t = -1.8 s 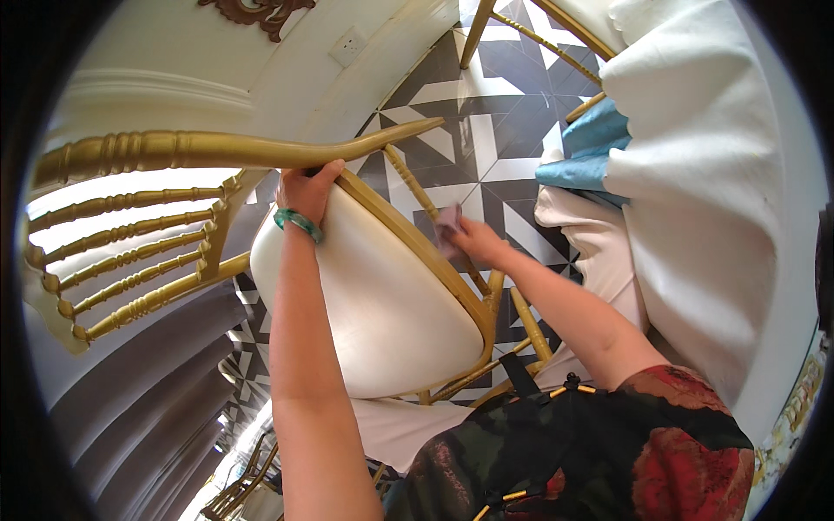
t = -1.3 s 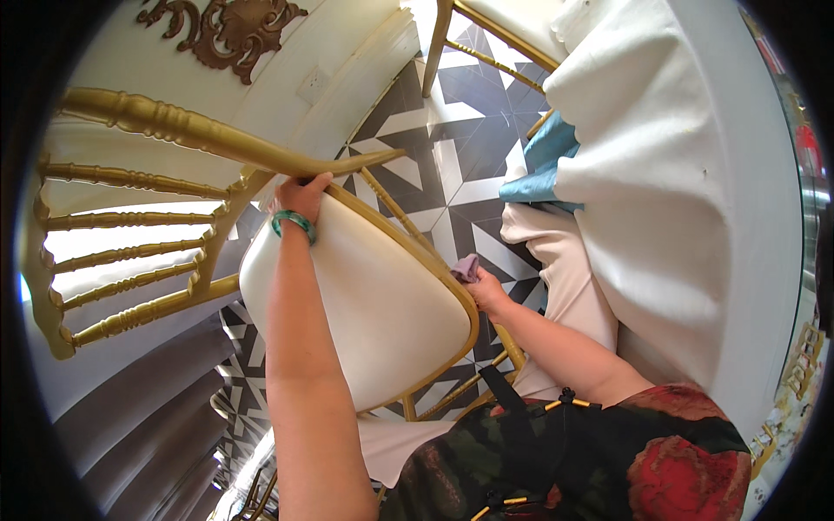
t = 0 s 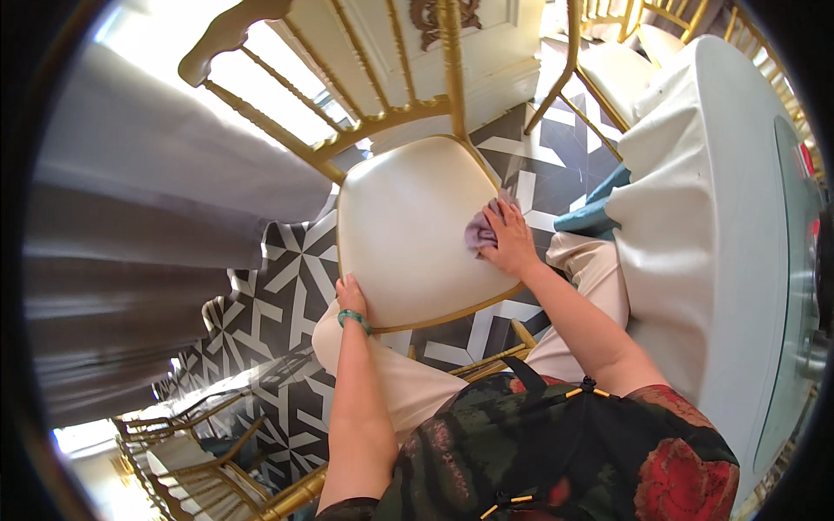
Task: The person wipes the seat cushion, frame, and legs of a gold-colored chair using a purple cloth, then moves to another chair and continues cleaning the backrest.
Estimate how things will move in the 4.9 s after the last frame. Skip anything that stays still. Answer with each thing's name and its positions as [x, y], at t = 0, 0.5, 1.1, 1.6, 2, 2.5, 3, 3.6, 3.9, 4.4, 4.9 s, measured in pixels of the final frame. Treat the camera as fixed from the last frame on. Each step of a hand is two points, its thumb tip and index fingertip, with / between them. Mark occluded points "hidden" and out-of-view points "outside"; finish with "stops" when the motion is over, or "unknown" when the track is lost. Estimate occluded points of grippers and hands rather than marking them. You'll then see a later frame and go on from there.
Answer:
purple cloth: [485, 228] [488, 259] [415, 222] [410, 187] [386, 275] [392, 246] [394, 226] [372, 207] [374, 251] [371, 196] [425, 207]
gold chair with white cushion: [397, 182] [413, 177] [427, 188] stops
left hand: [348, 272]/[341, 276] [383, 288]/[369, 296] [419, 289]/[388, 284] stops
right hand: [485, 243]/[489, 210] [496, 278]/[482, 255] [417, 243]/[407, 214] [415, 192]/[401, 175] [403, 279]/[382, 271] [405, 252]/[383, 243] [409, 234]/[387, 224] [377, 225]/[369, 215] [382, 265]/[375, 259] [374, 204]/[372, 197] [436, 225]/[419, 209]

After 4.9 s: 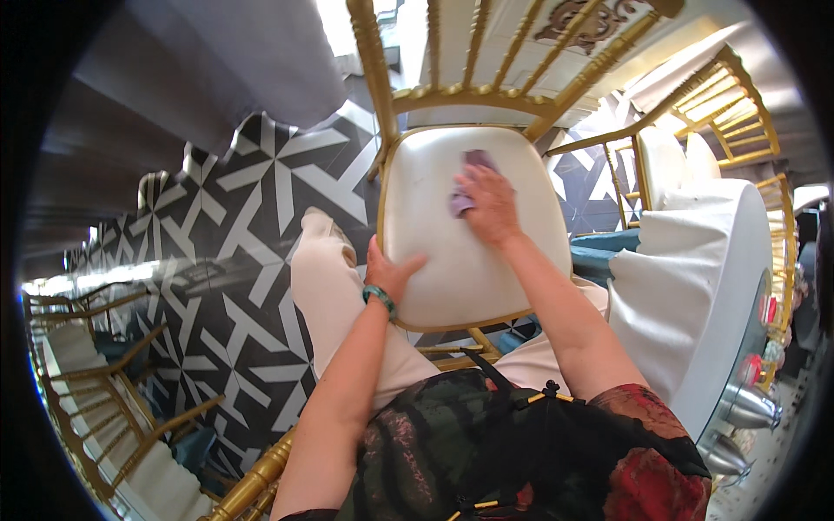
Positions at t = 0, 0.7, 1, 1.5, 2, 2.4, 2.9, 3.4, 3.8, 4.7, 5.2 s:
purple cloth: [470, 181] [498, 278] [540, 279] [534, 268] [551, 240] [544, 239] [683, 227] [715, 320] [729, 290] [691, 381] [693, 382]
gold chair with white cushion: [469, 163] [464, 166] [464, 162] [466, 156] [440, 156] [428, 154] [564, 120] [488, 146] [460, 138] [462, 127] [457, 124]
left hand: [422, 260]/[377, 235] [407, 246]/[373, 226] [388, 231]/[353, 200] [414, 290]/[399, 257] [407, 313]/[394, 285] [405, 307]/[389, 281] outside outside outside outside outside
right hand: [470, 204]/[464, 180] [495, 300]/[492, 280] [550, 277]/[557, 264] [515, 282]/[523, 258] [534, 254]/[542, 227] [526, 260]/[536, 229] [683, 238]/[697, 212] [698, 302]/[717, 300] [713, 279]/[727, 276] [672, 370]/[695, 367] [675, 371]/[696, 368]

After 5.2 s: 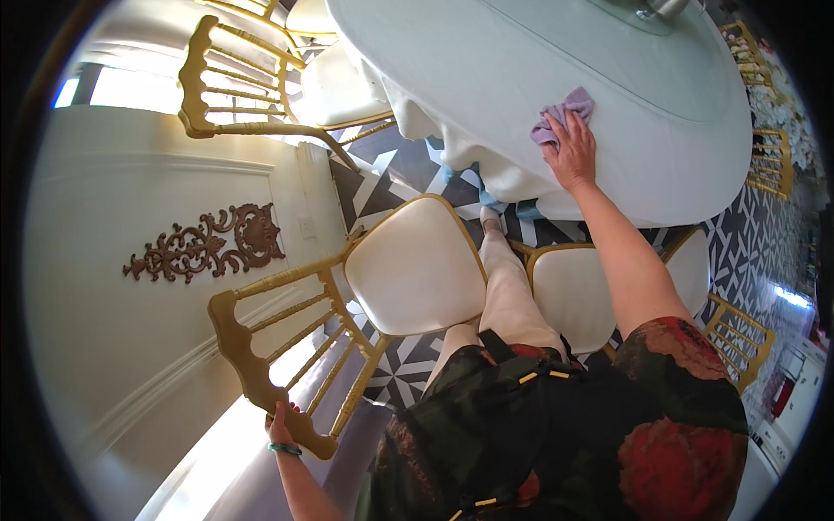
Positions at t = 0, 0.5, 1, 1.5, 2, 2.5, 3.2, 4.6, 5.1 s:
purple cloth: [563, 116] [560, 117] [630, 148] [575, 165] [686, 396] [657, 417] [679, 397] [691, 304] [700, 296]
gold chair with white cushion: [573, 302] [573, 302] [573, 302] [573, 302] [573, 302] [599, 392] [608, 376] [610, 273] [632, 282]
left hand: [277, 402]/[281, 400] [276, 401]/[274, 398] [278, 390]/[272, 388] [312, 359]/[288, 344] [516, 378]/[519, 364] [549, 397]/[542, 402] [555, 379]/[550, 382] [554, 266]/[552, 273] [597, 308]/[606, 301]
right hand: [547, 143]/[548, 114] [540, 146]/[542, 116] [595, 151]/[608, 132] [571, 171]/[576, 150] [685, 396]/[696, 387] [668, 424]/[676, 414] [693, 404]/[699, 390] [707, 307]/[712, 297] [708, 295]/[713, 285]

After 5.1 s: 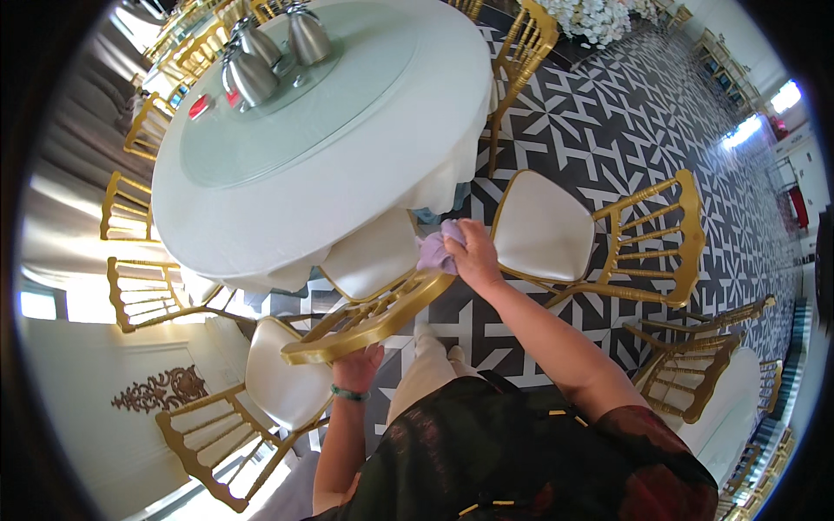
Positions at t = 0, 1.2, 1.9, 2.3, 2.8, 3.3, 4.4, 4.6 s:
purple cloth: [440, 249] [705, 249] [697, 239] [686, 207] [677, 189] [643, 158] [575, 104] [570, 98]
gold chair with white cushion: [374, 293] [389, 269] stops
gold chair with white cushion: [589, 238] [589, 238] [595, 244] [585, 231] [576, 220] [543, 203] [506, 177] [508, 177]
left hand: [336, 335]/[353, 325] [514, 273]/[518, 278] [602, 290]/[592, 302] [607, 277]/[600, 305] [607, 267]/[605, 270] [555, 231]/[553, 234] [486, 203]/[489, 201] [483, 200]/[484, 201]
right hand: [449, 239]/[457, 223] [707, 225]/[706, 226] [687, 222]/[688, 223] [676, 190]/[675, 190] [664, 176]/[665, 173] [629, 138]/[629, 142] [560, 72]/[557, 78] [551, 65]/[549, 71]

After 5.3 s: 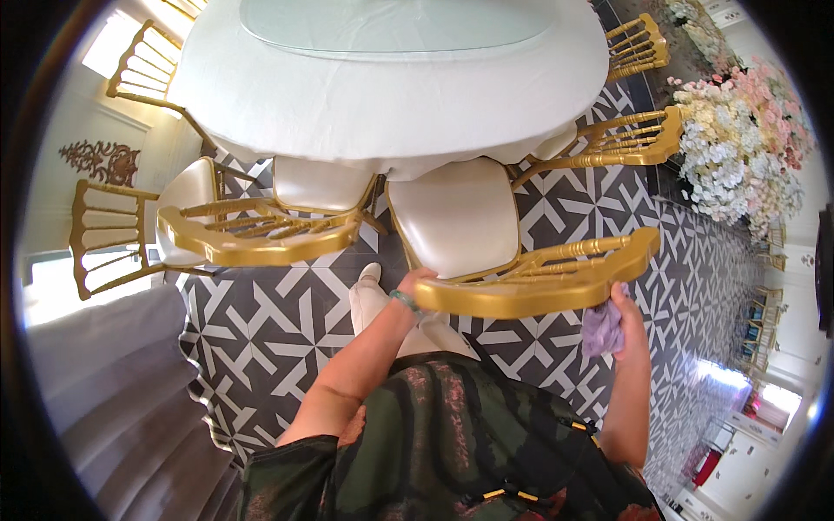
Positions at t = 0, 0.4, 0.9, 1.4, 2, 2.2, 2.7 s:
purple cloth: [602, 328] [614, 364] [601, 366] [604, 318] [616, 292] [614, 284] [597, 300]
gold chair with white cushion: [480, 260] [486, 300] [484, 297] [488, 259] [499, 242] [493, 247] [483, 250]
left hand: [433, 273]/[436, 276] [419, 314]/[420, 317] [419, 319]/[422, 324] [416, 277]/[420, 280] [392, 255]/[398, 265] [291, 260]/[311, 257] [197, 246]/[219, 241]
right hand: [622, 283]/[599, 279] [629, 332]/[624, 318] [604, 337]/[609, 319] [608, 285]/[612, 271] [615, 257]/[616, 244] [616, 250]/[618, 237] [613, 263]/[607, 257]

